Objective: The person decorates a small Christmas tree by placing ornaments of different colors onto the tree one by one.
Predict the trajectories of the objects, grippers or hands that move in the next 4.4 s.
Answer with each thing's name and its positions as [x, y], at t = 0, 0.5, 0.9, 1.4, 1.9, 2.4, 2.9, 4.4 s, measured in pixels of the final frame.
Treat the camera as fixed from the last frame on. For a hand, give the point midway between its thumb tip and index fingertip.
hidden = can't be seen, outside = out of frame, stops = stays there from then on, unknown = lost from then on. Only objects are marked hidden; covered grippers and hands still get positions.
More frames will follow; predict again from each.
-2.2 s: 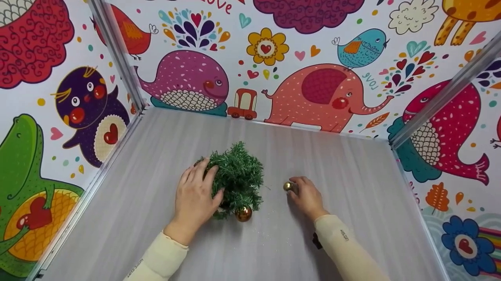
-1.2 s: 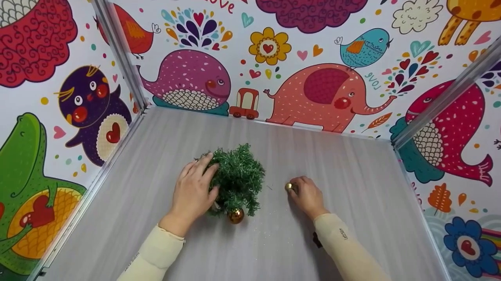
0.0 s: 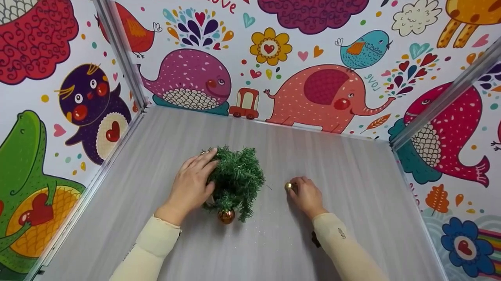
small gold ball ornament: [288, 186] [288, 186] [288, 186] [288, 186] [288, 186] [289, 186] [285, 187] [270, 192]
left hand: [216, 175] [215, 174] [214, 172] [214, 171] [214, 171] [214, 170] [213, 175] [216, 187]
right hand: [290, 190] [291, 190] [291, 190] [291, 190] [291, 190] [290, 190] [287, 192] [270, 195]

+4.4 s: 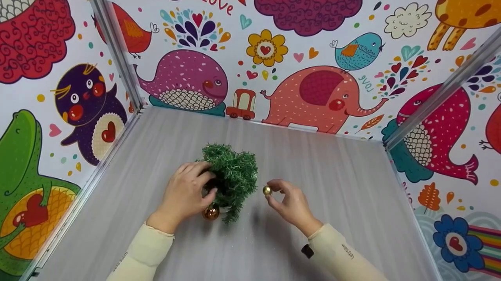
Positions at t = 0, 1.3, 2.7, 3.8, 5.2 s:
small gold ball ornament: [267, 190] [262, 194] [249, 197] [252, 201] [244, 220]
right hand: [267, 194] [261, 198] [249, 202] [252, 204] [244, 215]

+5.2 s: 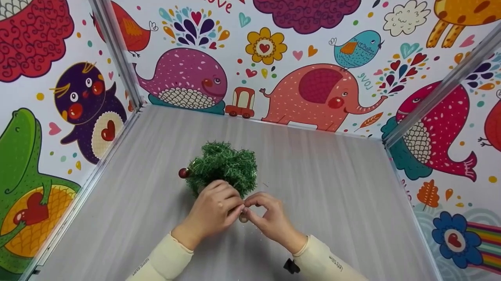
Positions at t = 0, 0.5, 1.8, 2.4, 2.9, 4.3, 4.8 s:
small gold ball ornament: [243, 217] [240, 217] [241, 211] [240, 208] [242, 208] [241, 205] [241, 202]
left hand: [241, 208] [242, 208] [238, 204] [242, 208] [239, 205] [232, 197] [232, 198]
right hand: [244, 212] [243, 211] [246, 206] [245, 206] [247, 205] [246, 200] [247, 200]

